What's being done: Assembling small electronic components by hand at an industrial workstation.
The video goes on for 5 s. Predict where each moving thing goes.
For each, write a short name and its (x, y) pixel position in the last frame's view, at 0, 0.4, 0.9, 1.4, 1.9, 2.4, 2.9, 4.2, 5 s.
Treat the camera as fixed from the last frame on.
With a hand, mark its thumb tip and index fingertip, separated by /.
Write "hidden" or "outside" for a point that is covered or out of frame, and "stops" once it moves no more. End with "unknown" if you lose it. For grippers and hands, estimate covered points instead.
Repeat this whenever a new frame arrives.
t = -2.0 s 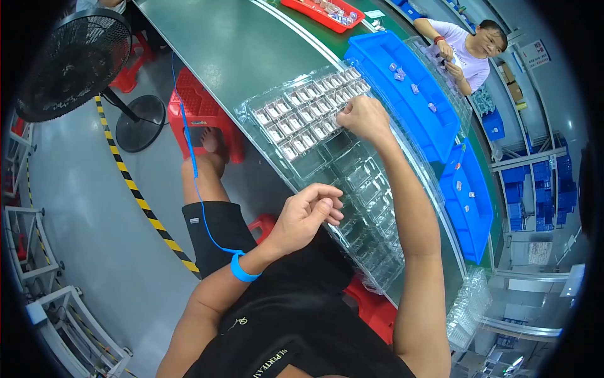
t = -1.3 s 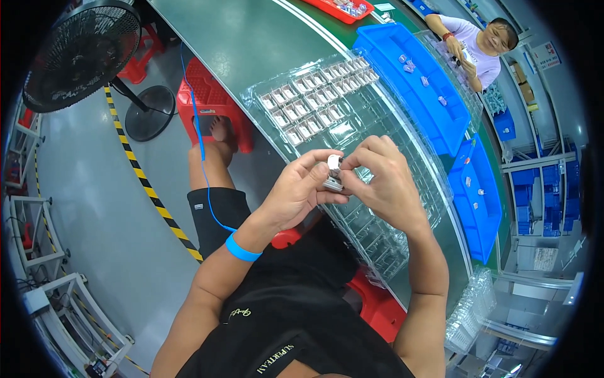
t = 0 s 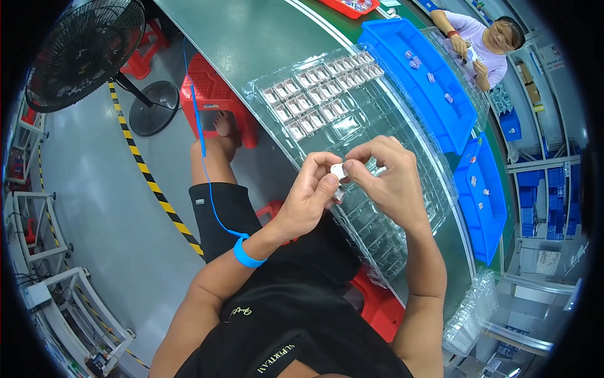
small white rectangular component: (338, 171) (337, 169) (335, 159) (332, 158) (339, 173) (341, 179) (341, 176) (472, 168) hidden
small white rectangular component: (338, 195) (332, 192) (338, 182) (335, 181) (337, 189) (340, 198) (340, 200) (467, 173) hidden
small white rectangular component: (339, 108) (339, 108) (339, 108) (339, 108) (339, 108) (339, 108) (339, 108) hidden (354, 128)
left hand: (333, 173)/(340, 161) (321, 164)/(340, 161) (324, 160)/(332, 151) (317, 158)/(328, 147) (331, 183)/(335, 161) (333, 186)/(338, 166) (327, 179)/(340, 165) (392, 199)/(397, 180) (370, 251)/(377, 243)
right hand: (354, 164)/(354, 160) (355, 168)/(359, 162) (346, 192)/(351, 185) (352, 190)/(353, 186) (354, 188)/(358, 179) (359, 190)/(362, 184) (367, 179)/(366, 177) (467, 183)/(472, 183) (363, 123)/(366, 122)

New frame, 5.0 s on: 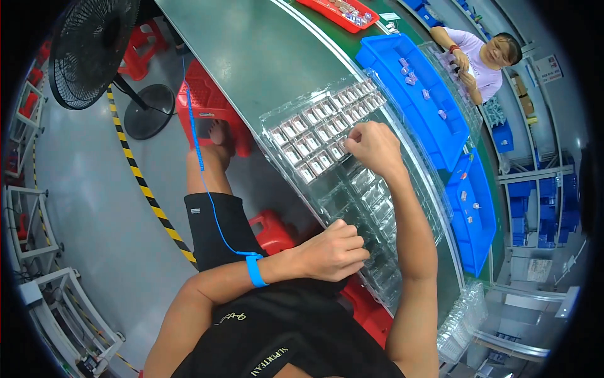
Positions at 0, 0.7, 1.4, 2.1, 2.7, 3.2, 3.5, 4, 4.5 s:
small white rectangular component: (344, 146) (327, 193) (327, 201) (331, 204) (330, 204) (295, 184) (283, 184) (299, 194) (292, 191)
small white rectangular component: (335, 151) (335, 151) (335, 151) (335, 151) (335, 151) (335, 151) (333, 149) (314, 192) (309, 191)
left hand: (358, 264)/(364, 257) (331, 202)/(335, 178) (327, 209)/(327, 188) (334, 214)/(329, 192) (332, 214)/(324, 193) (296, 190)/(295, 170) (290, 189)/(295, 168) (321, 197)/(323, 184) (311, 193)/(316, 180)
right hand: (354, 140)/(357, 138) (339, 191)/(340, 184) (353, 206)/(354, 206) (344, 206)/(347, 198) (344, 209)/(344, 201) (348, 153)/(350, 152) (346, 148)/(349, 151) (337, 192)/(338, 184) (334, 198)/(336, 192)

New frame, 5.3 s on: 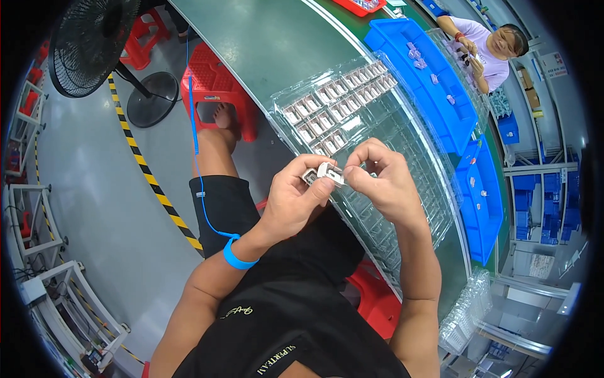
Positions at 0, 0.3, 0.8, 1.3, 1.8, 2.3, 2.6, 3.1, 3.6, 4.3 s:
small white rectangular component: (310, 177) (275, 161) (276, 166) (295, 171) (303, 178) (301, 177) (302, 181) (301, 180) (261, 176) hidden
small white rectangular component: (331, 174) (294, 157) (291, 163) (317, 177) (316, 174) (311, 174) (314, 176) (312, 175) (277, 185) hidden
small white rectangular component: (339, 140) (339, 140) (340, 139) (345, 160) (333, 167) (325, 166) (330, 170) (328, 169) (284, 167) hidden
small white rectangular component: (329, 146) (329, 146) (329, 146) (329, 146) (329, 146) (329, 146) (329, 146) (329, 146) (329, 146) (324, 173)
left hand: (331, 181)/(332, 166) (288, 156)/(296, 144) (290, 164)/(295, 145) (315, 169)/(319, 159) (335, 177)/(332, 159) (321, 172)/(324, 154) (326, 177)/(330, 160) (323, 175)/(328, 161) (277, 168)/(285, 157) (312, 175)/(325, 157)
right hand: (348, 173)/(349, 170) (358, 143)/(358, 140) (344, 131)/(347, 127) (360, 149)/(362, 149) (345, 177)/(354, 167) (350, 177)/(354, 173) (356, 167)/(356, 159) (356, 174)/(354, 168) (344, 141)/(348, 139) (341, 171)/(347, 167)

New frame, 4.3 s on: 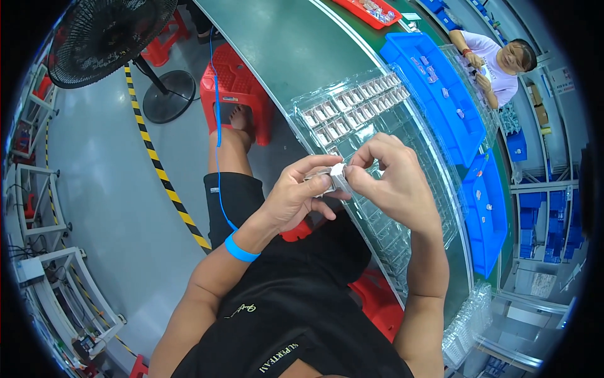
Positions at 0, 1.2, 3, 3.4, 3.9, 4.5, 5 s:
small white rectangular component: (334, 153) (334, 153) (334, 153) (334, 153) (333, 156) (337, 184) (335, 193)
left hand: (327, 175)/(339, 159) (335, 183)/(337, 166) (344, 373)/(348, 364) (283, 368)/(282, 342) (265, 355)/(277, 340) (326, 200)/(329, 164) (333, 202)/(333, 183)
right hand: (355, 171)/(361, 169) (349, 176)/(352, 171) (460, 230)/(461, 228) (407, 186)/(409, 177) (344, 157)/(349, 156) (351, 184)/(355, 183) (349, 190)/(351, 185)

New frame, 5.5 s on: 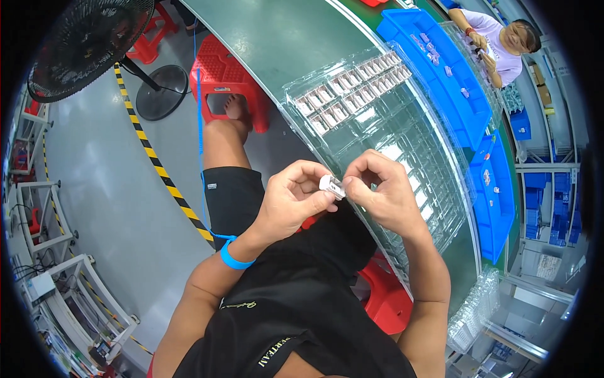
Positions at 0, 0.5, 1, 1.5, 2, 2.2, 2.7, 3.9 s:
small white rectangular component: (332, 187) (328, 184) (323, 179) (280, 166) (292, 173) (291, 173) (294, 176) (274, 161)
small white rectangular component: (319, 125) (319, 125) (319, 125) (321, 125) (322, 159) (320, 160) (312, 161) (289, 151)
small white rectangular component: (329, 118) (329, 118) (329, 118) (329, 118) (329, 118) (329, 118) (329, 118) (315, 129)
left hand: (331, 195)/(333, 177) (334, 193)/(327, 173) (323, 185)/(318, 169) (291, 167)/(297, 149) (322, 169)/(328, 150) (318, 167)/(321, 151) (323, 170)/(317, 155) (298, 153)/(302, 138)
right hand: (348, 182)/(350, 180) (342, 188)/(344, 181) (348, 185)/(348, 182) (328, 120)/(335, 115) (333, 152)/(337, 151) (340, 157)/(344, 156) (322, 165)/(329, 157) (324, 135)/(334, 134)

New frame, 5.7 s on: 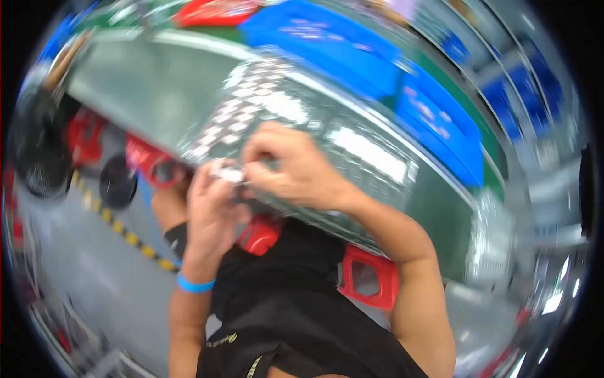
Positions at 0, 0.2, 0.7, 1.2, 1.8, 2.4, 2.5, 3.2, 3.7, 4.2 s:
small white rectangular component: (226, 174) (331, 119) hidden hidden hidden hidden hidden hidden hidden hidden
small white rectangular component: (237, 177) (332, 115) hidden hidden hidden hidden hidden hidden hidden hidden
small white rectangular component: (240, 135) (240, 135) (240, 135) (240, 135) (240, 135) (231, 166) (232, 169) (237, 171) stops
left hand: (227, 179)/(230, 161) (337, 114)/(334, 110) (423, 108)/(414, 102) (463, 70)/(446, 66) (213, 163)/(226, 157) (227, 173)/(228, 153) (231, 175)/(235, 157) (237, 179)/(236, 160) (231, 178)/(234, 157) (237, 185)/(231, 160)
right hand: (253, 169)/(256, 165) (380, 159)/(381, 157) (426, 185)/(428, 184) (426, 181)/(426, 181) (263, 139)/(267, 136) (240, 168)/(244, 163) (242, 171)/(246, 169) (248, 171)/(251, 168) (251, 174)/(253, 169) (251, 186)/(244, 178)

